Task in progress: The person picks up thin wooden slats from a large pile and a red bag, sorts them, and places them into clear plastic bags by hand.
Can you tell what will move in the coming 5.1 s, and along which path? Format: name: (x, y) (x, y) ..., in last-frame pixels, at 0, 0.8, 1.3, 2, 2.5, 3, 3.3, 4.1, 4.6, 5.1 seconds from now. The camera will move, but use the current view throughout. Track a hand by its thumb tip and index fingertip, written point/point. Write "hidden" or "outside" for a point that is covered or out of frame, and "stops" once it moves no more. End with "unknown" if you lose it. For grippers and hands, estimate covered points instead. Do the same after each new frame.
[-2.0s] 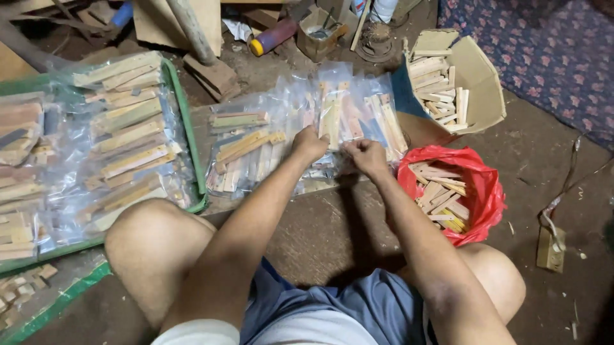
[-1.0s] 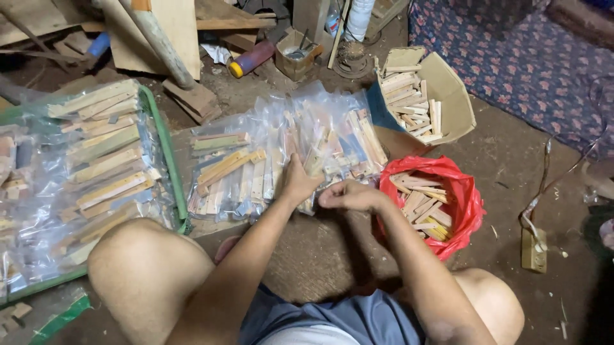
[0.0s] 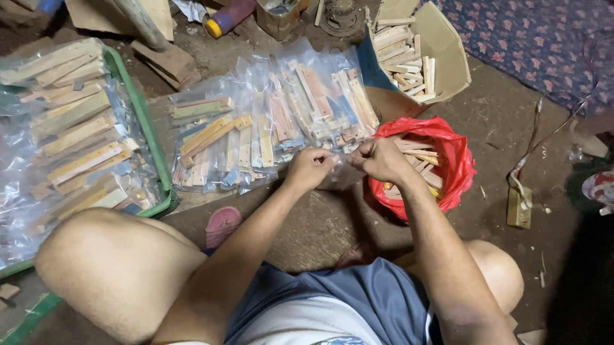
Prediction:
clear plastic bag of wooden slats: (340, 171) (346, 169) (349, 166) (354, 164) (362, 164) (361, 166) (360, 170) (365, 169) stops
thin yellowish wooden slat: hidden hidden hidden hidden hidden (428, 136) (379, 161) hidden hidden hidden
left hand: (337, 160)/(335, 161) (334, 167)/(333, 152) (337, 176)/(335, 144) (342, 167)/(342, 157) (350, 159)/(350, 160) (355, 157)/(352, 163) stops
right hand: (352, 164)/(356, 168) (366, 160)/(363, 162) (360, 155)/(366, 158) (416, 131)/(412, 135) (380, 188)/(380, 190) (459, 140)/(461, 138) (400, 158)/(404, 154) (408, 172)/(409, 172) (411, 188)/(411, 190) (420, 129)/(427, 128)

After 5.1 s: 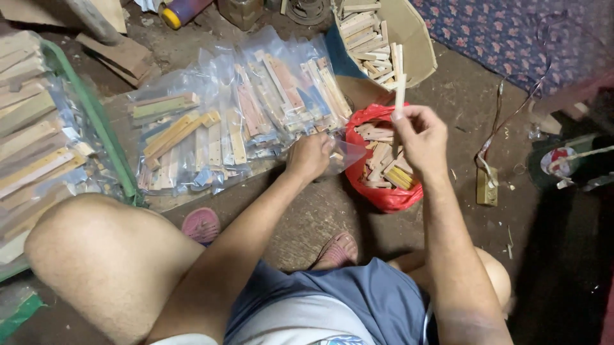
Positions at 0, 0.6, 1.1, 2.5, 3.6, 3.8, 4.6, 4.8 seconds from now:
clear plastic bag of wooden slats: (341, 156) (334, 155) (336, 155) (355, 33) (329, 51) (337, 41) (340, 36) (335, 37)
short pale wooden slat: hidden hidden hidden (370, 30) (345, 20) hidden hidden hidden
short pale wooden slat: hidden hidden hidden hidden hidden hidden (382, 35) (403, 7)
left hand: (330, 146)/(331, 150) (327, 145)/(329, 147) (330, 146)/(331, 147) (344, 9)/(345, 11) (335, 8)/(338, 13) (332, 5)/(335, 9) stops
right hand: (395, 116)/(401, 114) (351, 145)/(355, 136) (341, 152)/(343, 149) (364, 33)/(365, 30) (342, 36)/(338, 21) outside (375, 56)/(379, 53) (427, 12)/(430, 7)

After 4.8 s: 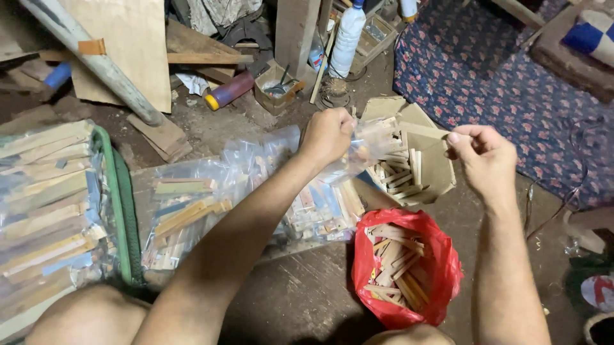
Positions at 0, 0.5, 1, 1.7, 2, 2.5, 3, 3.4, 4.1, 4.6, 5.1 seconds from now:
clear plastic bag of wooden slats: (353, 153) (341, 160) (344, 160) (356, 135) (353, 116) (341, 123) (342, 122) (350, 129) (305, 206) (288, 179) (155, 189)
left hand: (349, 125)/(352, 128) (343, 127)/(347, 129) (341, 132)/(344, 132) (287, 233)/(294, 206) (299, 236)/(284, 217) (277, 233)/(272, 196) (259, 221)/(255, 214) (251, 224)/(248, 207) (280, 260)/(281, 231) (215, 207)/(224, 222) outside
right hand: (449, 138)/(452, 133) (346, 149)/(343, 138) (357, 161)/(359, 155) (358, 165)/(367, 153) (289, 237)/(300, 220) (295, 228)/(296, 215) (289, 229)/(283, 213) (287, 231)/(287, 217) (280, 221)/(280, 218) (296, 206)/(299, 173) (169, 252)/(178, 254)

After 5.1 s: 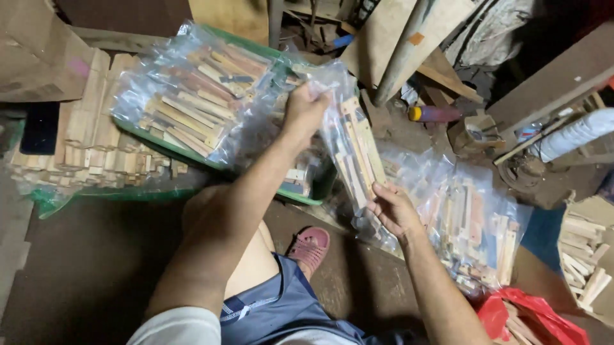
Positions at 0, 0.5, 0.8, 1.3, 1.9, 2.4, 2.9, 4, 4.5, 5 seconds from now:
clear plastic bag of wooden slats: (351, 144) (306, 82) (282, 89) (209, 93) (198, 98) (198, 98) (198, 98) (198, 98) hidden hidden
clear plastic bag with a greenish slat: (381, 155) (381, 155) (381, 155) (381, 155) (381, 155) (381, 155) (404, 159) (481, 182) (508, 283) (471, 286)
left hand: (333, 96)/(334, 91) (255, 28)/(257, 29) (237, 27)/(232, 26) (143, 52)/(144, 48) (297, 65)/(280, 53) (463, 206)/(459, 187) (424, 153)/(421, 146) (442, 201)/(460, 162) (483, 290)/(491, 272) (491, 269)/(474, 267)
right hand: (377, 186)/(380, 192) (344, 101)/(346, 108) (312, 103)/(315, 110) (248, 115)/(253, 114) (349, 139)/(351, 132) (497, 245)/(501, 243) (433, 197)/(440, 197) (535, 168)/(545, 172) (612, 273)/(610, 273) (497, 295)/(505, 304)

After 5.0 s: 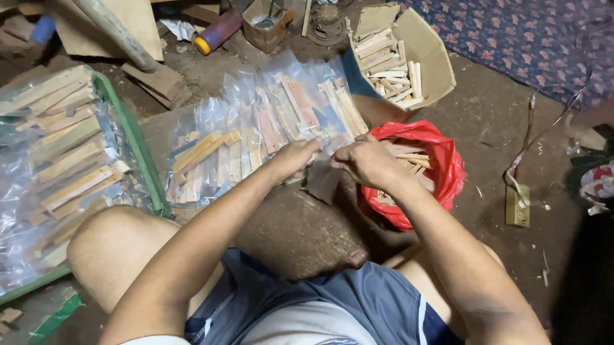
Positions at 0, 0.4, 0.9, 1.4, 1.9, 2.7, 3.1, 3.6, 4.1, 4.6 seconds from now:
clear plastic bag with a greenish slat: (324, 172) (337, 166) (336, 172) (343, 161) (349, 167) (345, 168) (342, 171) (342, 178) (345, 173) (343, 167)
thin tan wooden slat: hidden hidden hidden hidden hidden (375, 181) (369, 170) (368, 167) (351, 172) hidden
left hand: (322, 149)/(318, 154) (329, 163)/(330, 165) (336, 153)/(327, 155) (340, 158)/(338, 159) (346, 159)/(342, 162) (341, 160)/(338, 169) (339, 161)/(338, 169) (340, 164)/(341, 168) (342, 165)/(344, 166) (335, 160)/(335, 163)
right hand: (335, 168)/(346, 168) (325, 182)/(338, 184) (358, 161)/(353, 161) (394, 130)/(392, 135) (396, 192)/(407, 192) (406, 181)/(409, 176) (403, 173)/(409, 171) (395, 177)/(398, 173) (366, 177)/(368, 174) (405, 149)/(407, 151)

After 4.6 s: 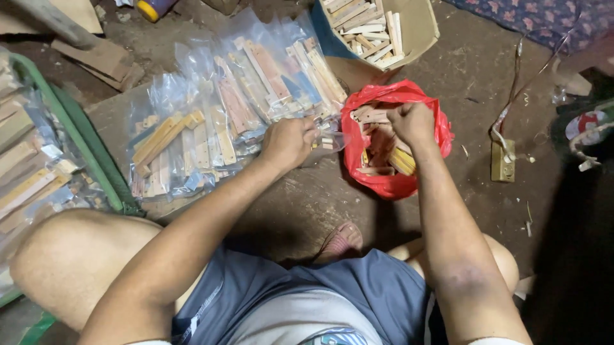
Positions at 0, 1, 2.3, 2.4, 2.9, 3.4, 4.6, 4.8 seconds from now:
clear plastic bag with a greenish slat: (325, 143) (326, 142) (311, 150) (312, 147) (285, 64) (239, 34) (230, 61) (227, 54)
left hand: (315, 137)/(315, 140) (317, 133)/(317, 138) (306, 139)/(305, 137) (304, 131)/(304, 134) (279, 11)/(288, 13) outside (218, 10)/(233, 11) (219, 7)/(230, 7)
right hand: (390, 117)/(393, 119) (449, 104)/(449, 108) (328, 137)/(323, 133) (328, 133)/(325, 130) (374, 10)/(374, 20) (335, 9)/(348, 27) (247, 34)/(252, 31) (244, 11)/(239, 4)

